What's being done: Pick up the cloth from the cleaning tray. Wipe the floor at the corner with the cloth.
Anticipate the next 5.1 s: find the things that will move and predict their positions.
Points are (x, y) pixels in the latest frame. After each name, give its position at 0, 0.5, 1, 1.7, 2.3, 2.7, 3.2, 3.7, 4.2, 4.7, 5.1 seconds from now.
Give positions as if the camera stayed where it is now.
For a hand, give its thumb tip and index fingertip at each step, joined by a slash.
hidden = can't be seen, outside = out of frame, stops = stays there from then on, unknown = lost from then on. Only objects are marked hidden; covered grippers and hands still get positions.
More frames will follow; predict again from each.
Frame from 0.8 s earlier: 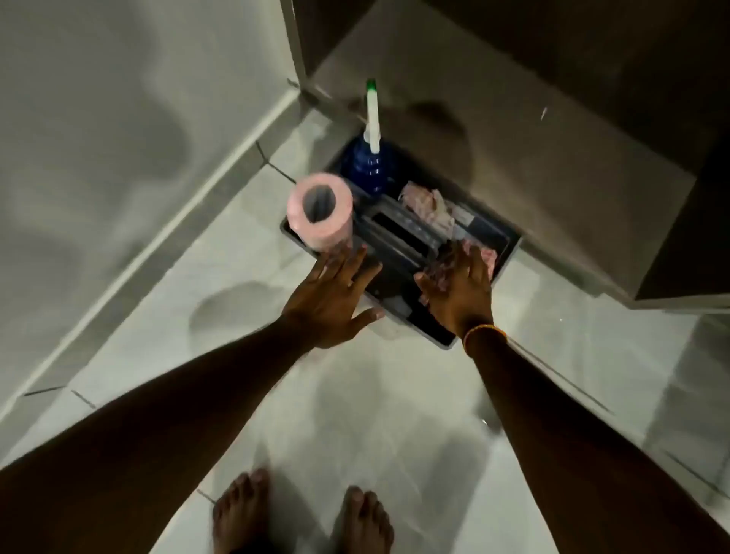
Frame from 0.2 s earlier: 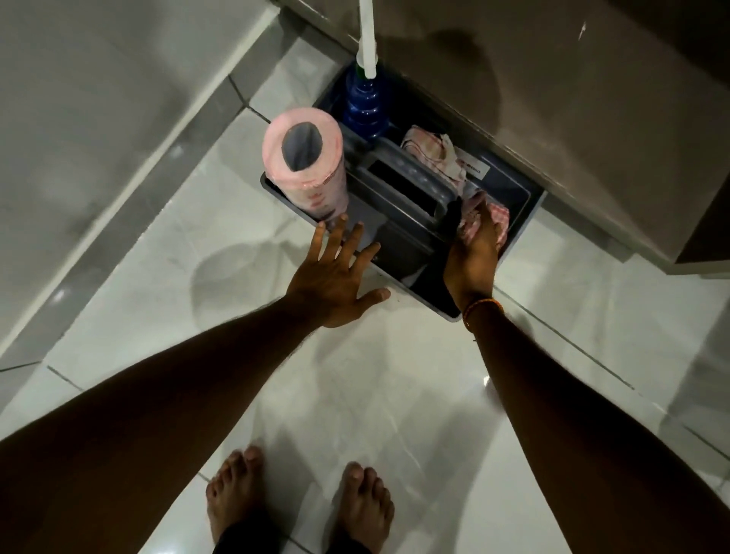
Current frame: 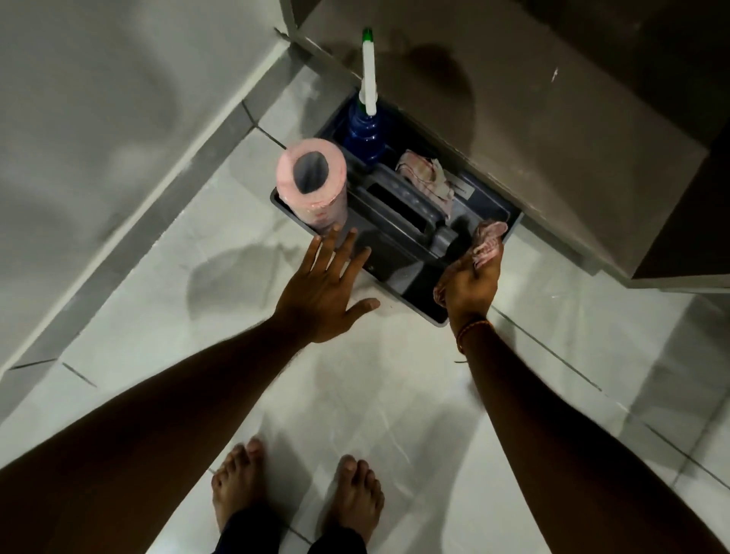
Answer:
red and white checkered cloth: (479, 254) (363, 260) (249, 268) (251, 183) (177, 239) (106, 322) (152, 264) (232, 184) (99, 334) (113, 315) (235, 175)
left hand: (378, 298)/(364, 249) (233, 335)/(205, 281) (148, 391)/(121, 362) (178, 388)/(135, 366) (175, 383)/(135, 360) (170, 405)/(138, 382) (169, 407)/(129, 383) (174, 402)/(130, 381) (172, 415)/(136, 392) stops
right hand: (463, 265)/(488, 235) (350, 274)/(371, 239) (258, 291)/(251, 255) (231, 199)/(246, 172) (162, 273)/(171, 242) (99, 363)/(93, 331) (153, 295)/(145, 277) (205, 208)/(228, 175) (99, 364)/(81, 345) (128, 330)/(101, 335) (231, 207)/(228, 182)

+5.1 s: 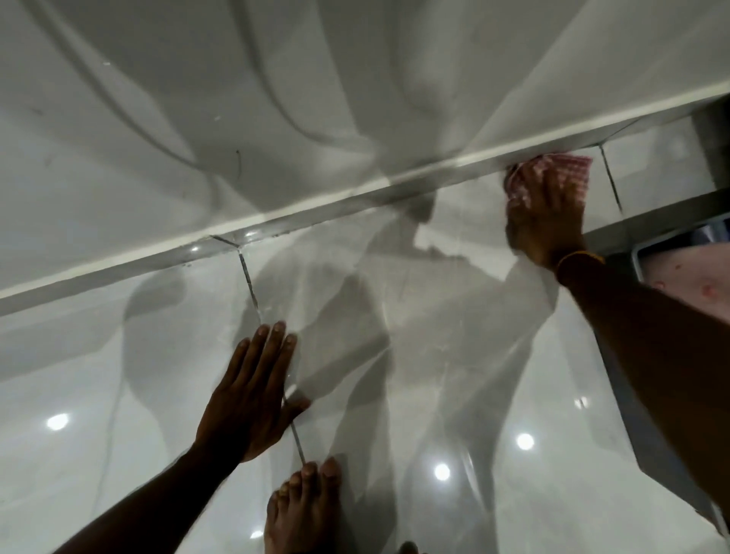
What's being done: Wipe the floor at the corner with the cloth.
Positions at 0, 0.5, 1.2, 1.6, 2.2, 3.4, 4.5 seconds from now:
red and white checkered cloth: (550, 183) (467, 200) (280, 271) (533, 183) (435, 210) (597, 177) (337, 289)
right hand: (514, 211)/(523, 182) (436, 225)/(454, 197) (291, 297)/(263, 291) (516, 209)/(508, 180) (403, 232)/(423, 198) (564, 184)/(582, 159) (352, 320)/(316, 312)

